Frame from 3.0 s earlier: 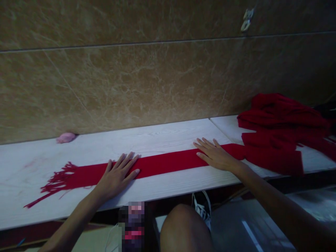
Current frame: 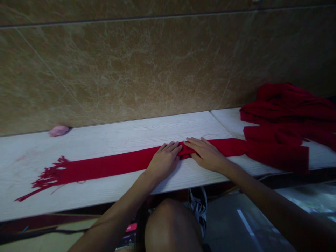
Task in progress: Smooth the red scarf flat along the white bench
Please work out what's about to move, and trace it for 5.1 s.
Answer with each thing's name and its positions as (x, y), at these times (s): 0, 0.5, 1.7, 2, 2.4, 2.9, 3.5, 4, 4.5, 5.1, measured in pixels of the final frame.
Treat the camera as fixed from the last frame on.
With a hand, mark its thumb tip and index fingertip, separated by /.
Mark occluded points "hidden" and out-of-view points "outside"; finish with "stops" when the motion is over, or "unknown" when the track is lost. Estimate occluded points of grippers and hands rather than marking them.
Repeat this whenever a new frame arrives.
red fringed scarf: (184, 150) (184, 149) (186, 150) (186, 150) (185, 149) (185, 149) (182, 149) (177, 153) (167, 162) (159, 163)
left hand: (175, 156)/(181, 146) (164, 154)/(176, 145) (175, 159)/(177, 146) (174, 158)/(176, 145) (171, 155)/(173, 143) (181, 158)/(179, 145) (175, 157)/(174, 144) (86, 177)/(98, 166) (38, 191)/(60, 182) (146, 165)/(152, 150)
right hand: (191, 153)/(182, 144) (205, 149)/(187, 139) (228, 148)/(206, 136) (236, 146)/(215, 136) (237, 148)/(219, 136) (193, 151)/(187, 140) (193, 151)/(187, 140) (192, 153)/(187, 142) (166, 171)/(163, 154) (166, 161)/(159, 147)

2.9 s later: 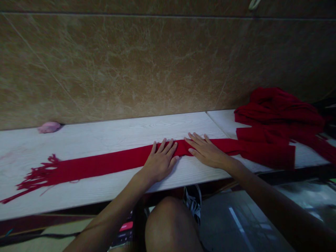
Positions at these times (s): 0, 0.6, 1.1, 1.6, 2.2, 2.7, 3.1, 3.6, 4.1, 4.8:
red fringed scarf: (182, 148) (179, 148) (174, 151) (164, 160) (157, 161) (159, 161) (163, 163) (162, 163) (154, 162) (154, 162)
left hand: (178, 157)/(177, 144) (173, 156)/(171, 143) (80, 175)/(92, 165) (26, 190)/(51, 181) (144, 163)/(149, 148) (155, 170)/(156, 152) (145, 173)/(150, 155) (110, 177)/(121, 159) (122, 159)/(128, 145) (154, 170)/(154, 150)
right hand: (190, 150)/(184, 139) (190, 150)/(184, 139) (189, 152)/(184, 141) (163, 169)/(160, 153) (163, 159)/(157, 146) (160, 165)/(156, 150) (199, 149)/(192, 138) (185, 156)/(180, 145) (167, 154)/(162, 141) (155, 170)/(154, 150)

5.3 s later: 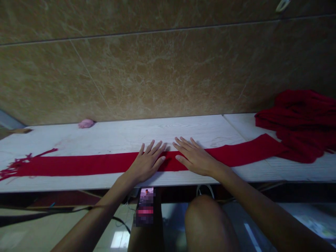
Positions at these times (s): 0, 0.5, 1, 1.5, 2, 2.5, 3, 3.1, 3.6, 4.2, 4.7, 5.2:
red fringed scarf: (170, 161) (169, 162) (179, 161) (172, 162) (173, 165) (176, 164) (174, 163) (174, 164) (174, 163) (174, 163) (175, 162) (178, 162)
left hand: (164, 159)/(166, 146) (169, 170)/(168, 151) (170, 165)/(168, 148) (209, 169)/(206, 154) (204, 177)/(205, 160) (215, 173)/(213, 157) (221, 173)/(222, 162) (222, 173)/(223, 165) (223, 165)/(223, 162) (218, 167)/(220, 153) (215, 167)/(219, 154) (222, 169)/(220, 154)
right hand: (175, 159)/(171, 146) (170, 170)/(169, 151) (224, 155)/(215, 141) (226, 154)/(219, 143) (230, 165)/(225, 151) (227, 168)/(215, 152) (233, 176)/(221, 155) (234, 178)/(222, 158) (230, 169)/(221, 152) (235, 165)/(220, 148) (255, 162)/(229, 148) (263, 160)/(232, 151)

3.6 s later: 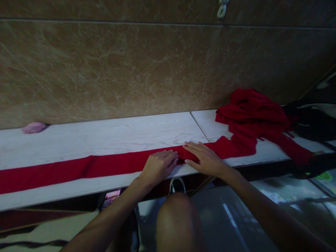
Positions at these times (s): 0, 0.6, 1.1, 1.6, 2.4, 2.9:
red fringed scarf: (131, 162) (135, 162) (137, 161) (138, 161) (139, 161) (129, 162)
left hand: (176, 159)/(178, 156) (175, 161)/(179, 148) (173, 161)/(178, 149) (177, 163)/(179, 149) (177, 161)/(177, 147) (165, 161)/(165, 147)
right hand: (185, 162)/(180, 147) (191, 157)/(180, 144) (208, 153)/(189, 143) (213, 151)/(191, 145) (183, 149)/(178, 136) (181, 152)/(179, 140)

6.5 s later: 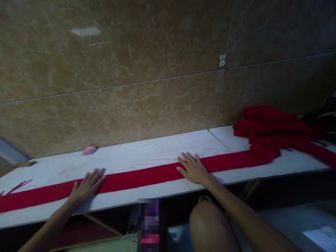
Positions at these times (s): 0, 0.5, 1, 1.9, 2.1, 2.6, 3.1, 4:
red fringed scarf: (158, 174) (153, 177) (162, 175) (171, 173) (175, 171) stops
right hand: (177, 168)/(177, 158) (159, 173)/(162, 162) (186, 157)/(183, 148) (199, 162)/(196, 154) (199, 166)/(193, 155) (199, 174)/(192, 160) (199, 172)/(192, 161) (194, 171)/(186, 160)

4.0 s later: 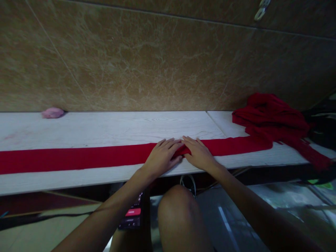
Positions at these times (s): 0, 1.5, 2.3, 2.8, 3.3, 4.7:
red fringed scarf: (165, 151) (167, 149) (169, 151) (171, 151) (172, 149) (176, 149)
left hand: (180, 156)/(182, 145) (145, 153)/(156, 146) (144, 161)/(155, 149) (165, 155)/(171, 142) (161, 160)/(168, 146) (171, 158)/(175, 153)
right hand: (186, 153)/(178, 140) (224, 149)/(203, 139) (232, 154)/(219, 142) (197, 148)/(191, 137) (194, 148)/(187, 137) (193, 152)/(186, 151)

